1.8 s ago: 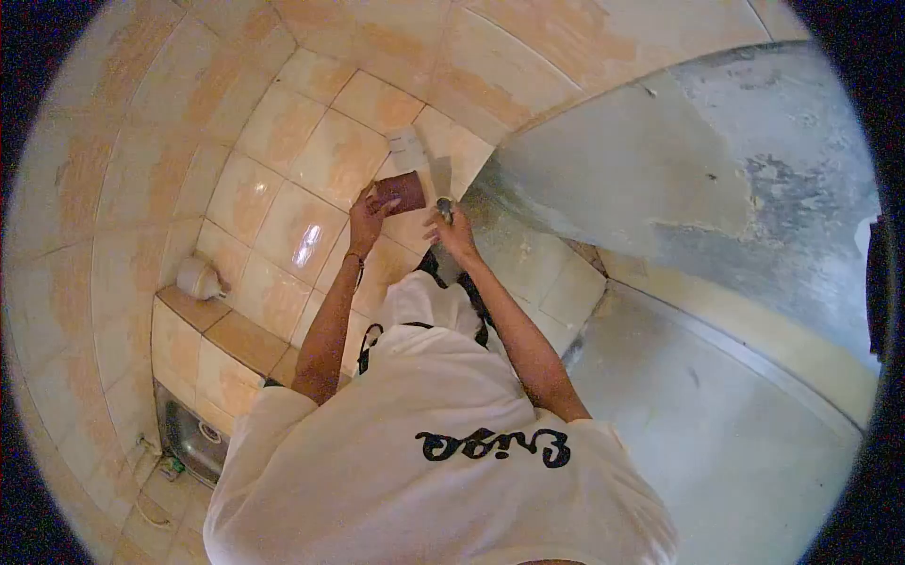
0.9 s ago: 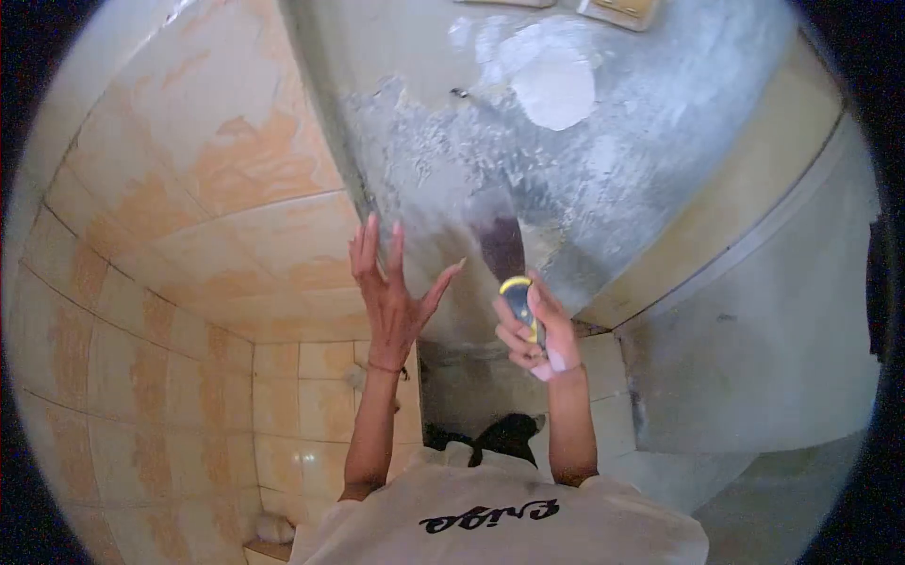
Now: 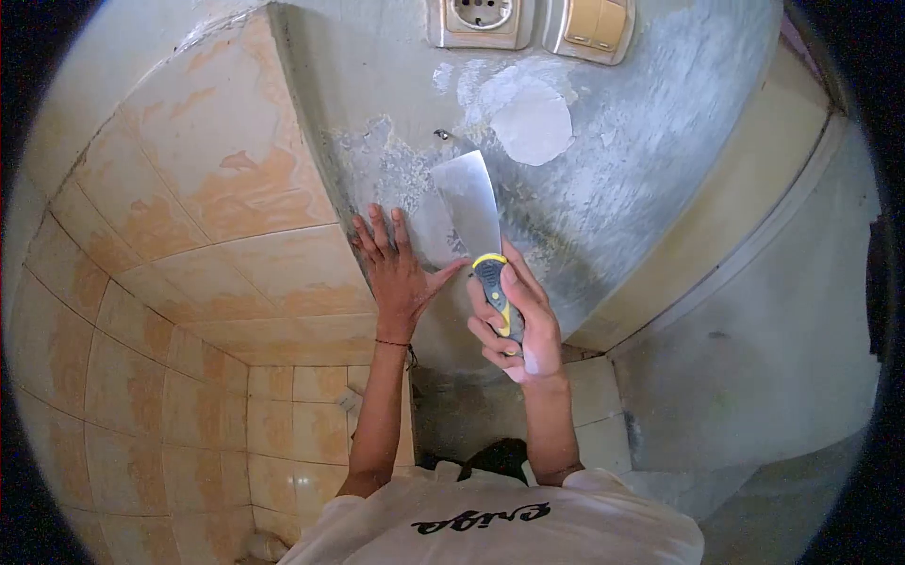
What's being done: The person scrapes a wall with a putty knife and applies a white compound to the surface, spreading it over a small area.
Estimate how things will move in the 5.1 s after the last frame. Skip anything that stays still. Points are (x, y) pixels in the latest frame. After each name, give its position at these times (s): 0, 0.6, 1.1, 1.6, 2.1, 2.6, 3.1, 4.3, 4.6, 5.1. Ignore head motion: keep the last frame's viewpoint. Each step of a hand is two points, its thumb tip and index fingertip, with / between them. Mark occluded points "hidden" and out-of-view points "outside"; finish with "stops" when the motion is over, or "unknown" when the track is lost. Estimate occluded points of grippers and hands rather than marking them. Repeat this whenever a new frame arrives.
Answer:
putty knife with gray and yellow handle: (485, 247) (516, 222) (502, 217) (502, 213) (520, 225) (523, 219) (507, 205) (517, 219) (522, 218) (534, 226)
right hand: (510, 264)/(478, 229) (543, 235)/(512, 202) (529, 232)/(499, 196) (530, 231)/(506, 198) (544, 236)/(517, 196) (553, 235)/(528, 198) (533, 220)/(510, 187) (539, 235)/(519, 202) (546, 237)/(523, 199) (561, 243)/(533, 205)

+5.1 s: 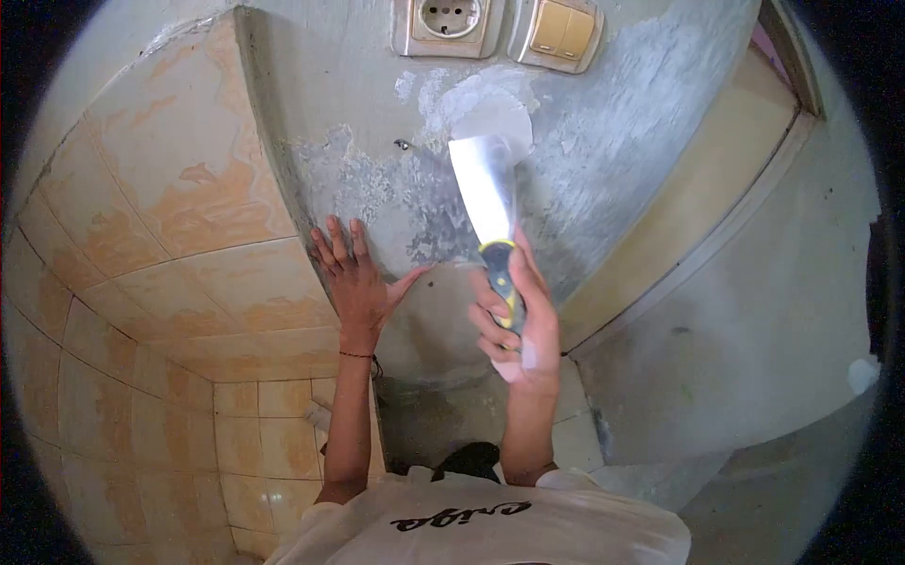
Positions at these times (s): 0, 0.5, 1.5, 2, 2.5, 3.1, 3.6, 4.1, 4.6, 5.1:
putty knife with gray and yellow handle: (495, 234) (464, 215) (483, 230) (474, 227) (472, 225) (473, 228) (493, 236) (483, 230) (465, 213) (497, 235)
right hand: (522, 251)/(493, 214) (488, 228)/(465, 195) (507, 248)/(483, 212) (498, 240)/(476, 205) (499, 240)/(474, 203) (493, 241)/(470, 201) (517, 254)/(489, 213) (512, 242)/(482, 206) (491, 229)/(465, 194) (522, 252)/(493, 211)

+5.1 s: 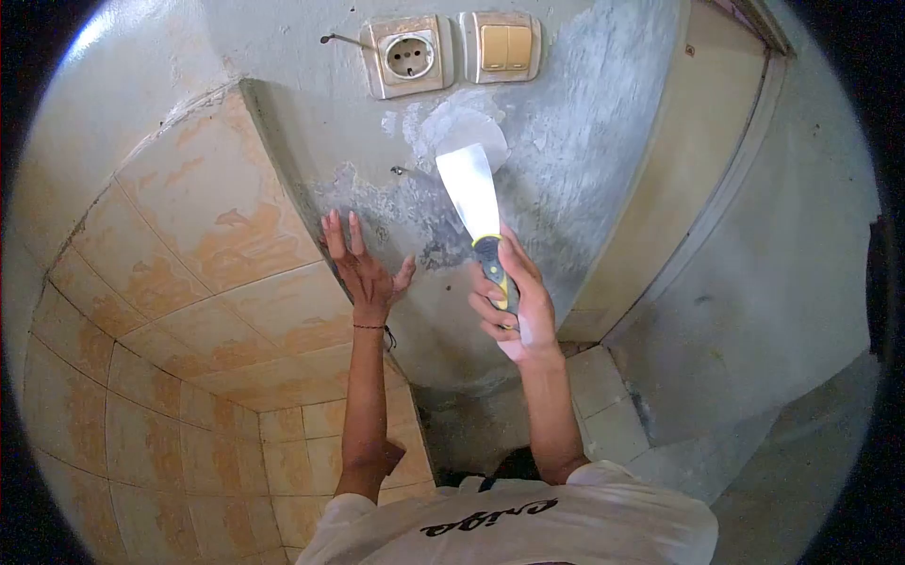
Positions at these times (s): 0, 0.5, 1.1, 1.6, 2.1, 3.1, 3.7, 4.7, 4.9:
putty knife with gray and yellow handle: (485, 232) (466, 223) (461, 223) (463, 223) (481, 233) (470, 227) (477, 234) (495, 229) (472, 217)
left hand: (417, 249)/(354, 215) (416, 247)/(353, 212) (415, 252)/(353, 217) (414, 248)/(353, 214) (412, 251)/(354, 218) (400, 239)/(346, 209) (374, 210)/(337, 180) (370, 213)/(341, 183) (371, 213)/(344, 184)
right hand: (506, 241)/(480, 212) (490, 228)/(463, 202) (486, 229)/(458, 208) (485, 230)/(460, 209) (507, 240)/(477, 214) (491, 231)/(466, 207) (501, 242)/(468, 218) (521, 238)/(488, 213) (497, 225)/(466, 202)

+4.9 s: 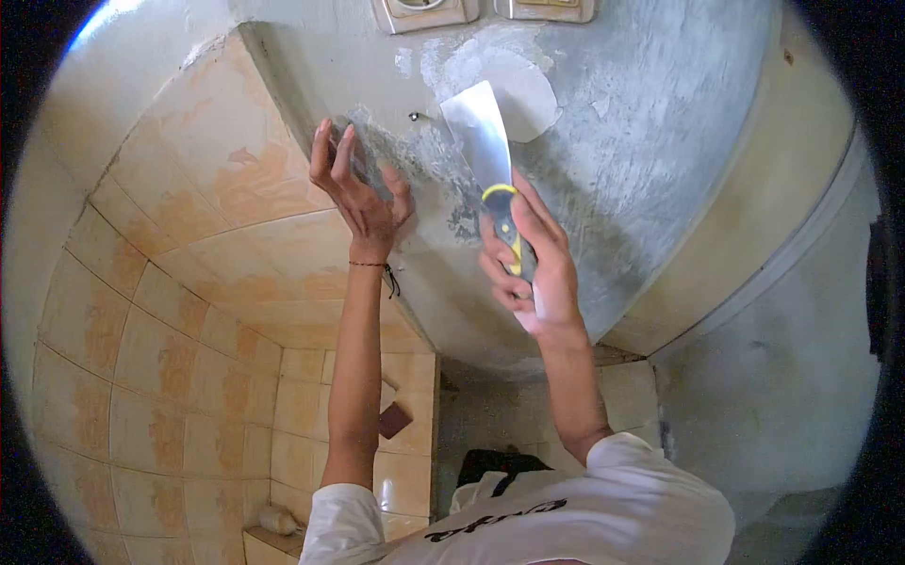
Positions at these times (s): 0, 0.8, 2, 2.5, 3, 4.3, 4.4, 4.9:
putty knife with gray and yellow handle: (495, 182) (503, 202) (500, 195) (503, 191) (508, 198) (512, 205) (495, 191) (514, 197)
right hand: (522, 196)/(494, 163) (524, 220)/(501, 177) (524, 214)/(502, 174) (527, 210)/(504, 173) (533, 220)/(510, 179) (536, 215)/(516, 176) (521, 201)/(503, 166) (543, 212)/(521, 171)

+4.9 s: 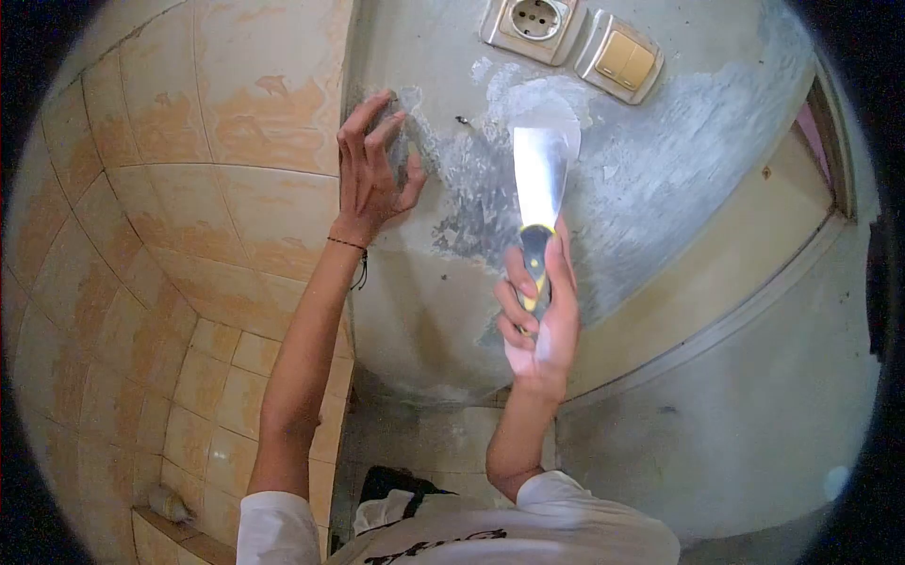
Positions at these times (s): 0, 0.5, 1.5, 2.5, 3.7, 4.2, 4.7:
putty knife with gray and yellow handle: (536, 220) (512, 203) (525, 207) (524, 211) (516, 208) (510, 209) (524, 213)
right hand: (564, 238)/(543, 201) (535, 216)/(522, 184) (550, 223)/(537, 190) (549, 226)/(535, 190) (538, 226)/(526, 194) (533, 231)/(521, 193) (548, 236)/(536, 200)

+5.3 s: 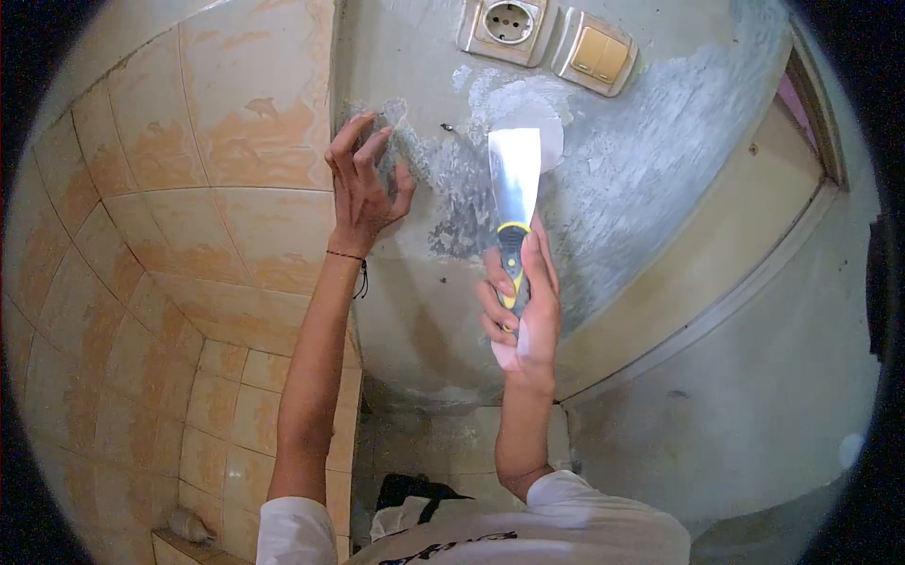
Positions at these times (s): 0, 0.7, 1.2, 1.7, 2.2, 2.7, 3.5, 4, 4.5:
putty knife with gray and yellow handle: (513, 219) (507, 207) (510, 203) (503, 200) (519, 207) (508, 200) (502, 203) (514, 206) (517, 199)

